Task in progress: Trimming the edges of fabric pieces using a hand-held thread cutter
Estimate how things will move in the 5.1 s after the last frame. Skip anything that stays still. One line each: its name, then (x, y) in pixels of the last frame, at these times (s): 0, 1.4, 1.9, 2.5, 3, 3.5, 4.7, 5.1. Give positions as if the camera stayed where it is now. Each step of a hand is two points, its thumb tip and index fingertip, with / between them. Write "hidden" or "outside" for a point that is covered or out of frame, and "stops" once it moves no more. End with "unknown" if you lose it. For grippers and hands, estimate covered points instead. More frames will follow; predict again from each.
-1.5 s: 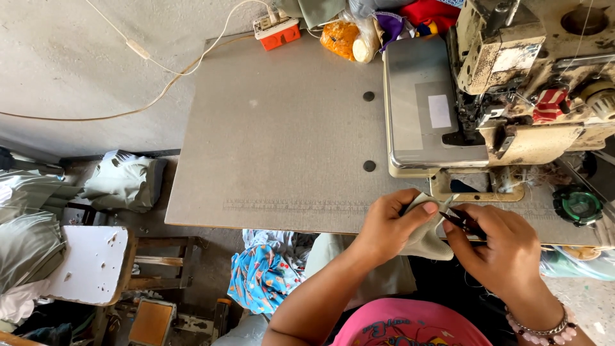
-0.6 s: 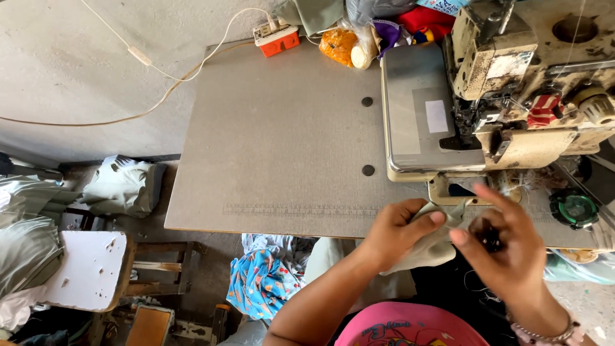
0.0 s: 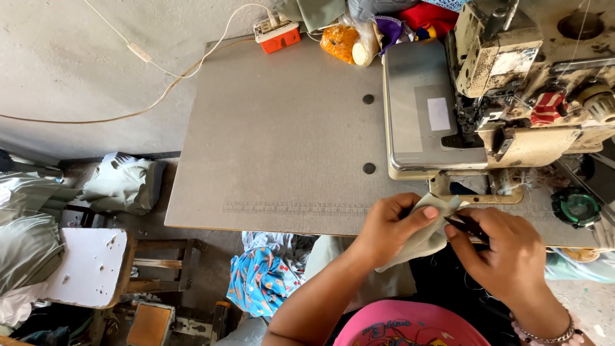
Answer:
black thread cutter: (469, 227) (468, 231) (476, 250) (466, 231) (472, 245) (465, 234) stops
left hand: (434, 210)/(413, 225) (439, 212)/(419, 227) (446, 213)/(428, 230) (435, 203)/(410, 221) (441, 208)/(417, 225) (436, 205)/(413, 223) stops
right hand: (453, 225)/(460, 217) (450, 227)/(457, 220) (449, 234)/(462, 236) (448, 228)/(456, 224) (447, 235)/(459, 233) (448, 228)/(455, 226) stops

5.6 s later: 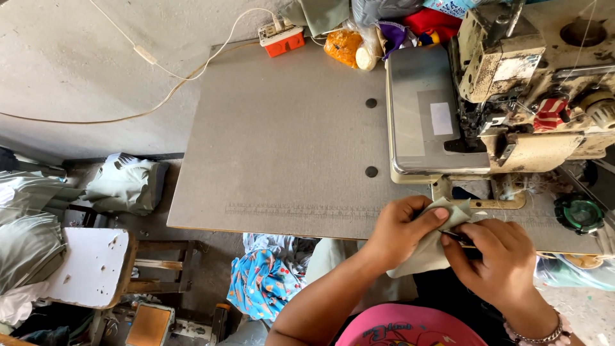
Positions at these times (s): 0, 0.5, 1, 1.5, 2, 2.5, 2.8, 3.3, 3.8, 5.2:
pale green fabric piece: (430, 243) (440, 242) (436, 239) (435, 239) (438, 239) (436, 240) (437, 240) (437, 238) (437, 237) (437, 229)
black thread cutter: (464, 240) (494, 246) (486, 232) (476, 234) (478, 236) (478, 235) (479, 235) (490, 258) (479, 237) (475, 240)
left hand: (445, 211)/(424, 227) (448, 216)/(439, 226) (441, 214)/(425, 230) (440, 214)/(419, 231) (443, 216)/(418, 232) (442, 215)/(420, 233) (443, 217)/(420, 233) (444, 215)/(417, 231) (443, 214)/(415, 229) (439, 209)/(413, 225)
right hand: (448, 233)/(460, 233) (461, 244)/(480, 217) (463, 239)/(481, 211) (456, 233)/(465, 222) (456, 235)/(467, 226) (458, 234)/(466, 225) (458, 234)/(466, 224) (463, 251)/(474, 239) (457, 234)/(466, 227) (455, 239)/(462, 234)

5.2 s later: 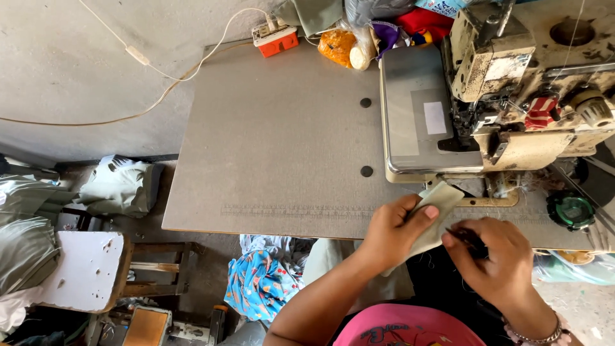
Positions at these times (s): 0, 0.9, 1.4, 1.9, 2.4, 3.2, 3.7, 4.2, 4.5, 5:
pale green fabric piece: (432, 230) (433, 234) (433, 235) (437, 248) (442, 247) (442, 227) (414, 239) (420, 235) (427, 235) (430, 246)
black thread cutter: (470, 240) (482, 264) (476, 244) (499, 255) (503, 243) (508, 227) (481, 240) (459, 239) (464, 243) (480, 252)
left hand: (434, 209)/(409, 226) (436, 210)/(411, 227) (437, 212)/(411, 228) (449, 227)/(424, 241) (453, 227)/(434, 242) (448, 239)/(438, 236) (422, 207)/(410, 226) (427, 208)/(420, 227) (433, 212)/(416, 230) (448, 233)/(433, 238)
right hand: (450, 239)/(457, 234) (458, 257)/(468, 249) (451, 232)/(448, 233) (470, 253)/(461, 260) (467, 257)/(463, 262) (486, 231)/(474, 204) (466, 246)/(471, 221) (446, 242)/(450, 224) (448, 245)/(455, 226) (453, 246)/(458, 238)

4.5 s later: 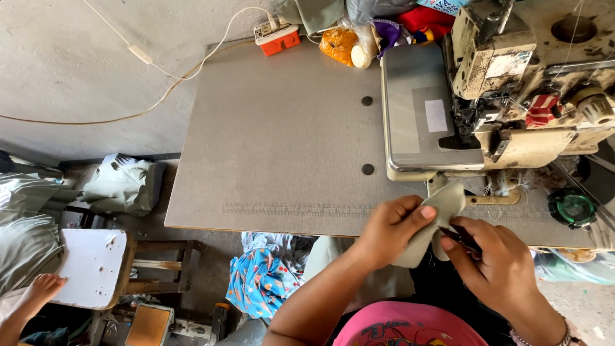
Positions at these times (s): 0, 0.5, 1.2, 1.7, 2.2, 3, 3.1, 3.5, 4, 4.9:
black thread cutter: (464, 239) (480, 248) (459, 236) (458, 235) (457, 238) (459, 241) (462, 244) (458, 240) stops
left hand: (432, 209)/(416, 227) (448, 229)/(432, 235) (426, 203)/(406, 226) (430, 207)/(405, 229) (426, 202)/(401, 223) (433, 205)/(407, 227) (433, 205)/(408, 226) (431, 203)/(405, 224) stops
right hand: (448, 242)/(455, 223) (453, 242)/(458, 234) (443, 239)/(451, 226) (443, 238)/(450, 228) (442, 237)/(450, 231) (442, 237)/(448, 232) (443, 242)/(452, 236) (442, 235)/(449, 230) stops

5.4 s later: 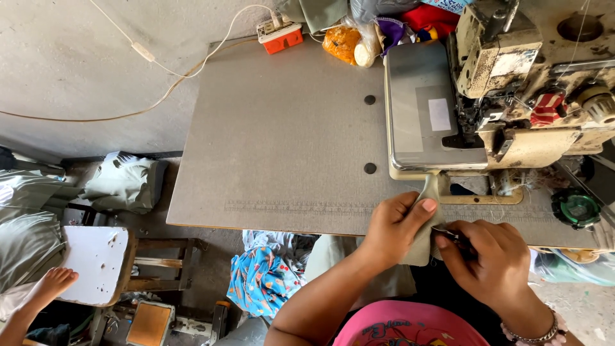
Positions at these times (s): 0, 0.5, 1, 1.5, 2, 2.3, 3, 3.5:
pale green fabric piece: (423, 230) (429, 238) (449, 246) (428, 232) (426, 232) (430, 235) (433, 235) (439, 241)
black thread cutter: (458, 239) (461, 247) (488, 235) (471, 234) (469, 233) (473, 241) (472, 237) (471, 255)
left hand: (433, 201)/(406, 223) (439, 204)/(415, 226) (447, 234)/(433, 234) (430, 209)/(414, 228) (428, 211)/(400, 227) (434, 214)/(406, 229) (435, 213)/(409, 230) (445, 218)/(417, 233)
right hand: (442, 235)/(448, 231) (445, 243)/(454, 238) (456, 236)/(457, 233) (455, 240)/(465, 222) (454, 238)/(464, 223) (454, 241)/(463, 228) (454, 239)/(464, 228) (453, 242)/(464, 240)

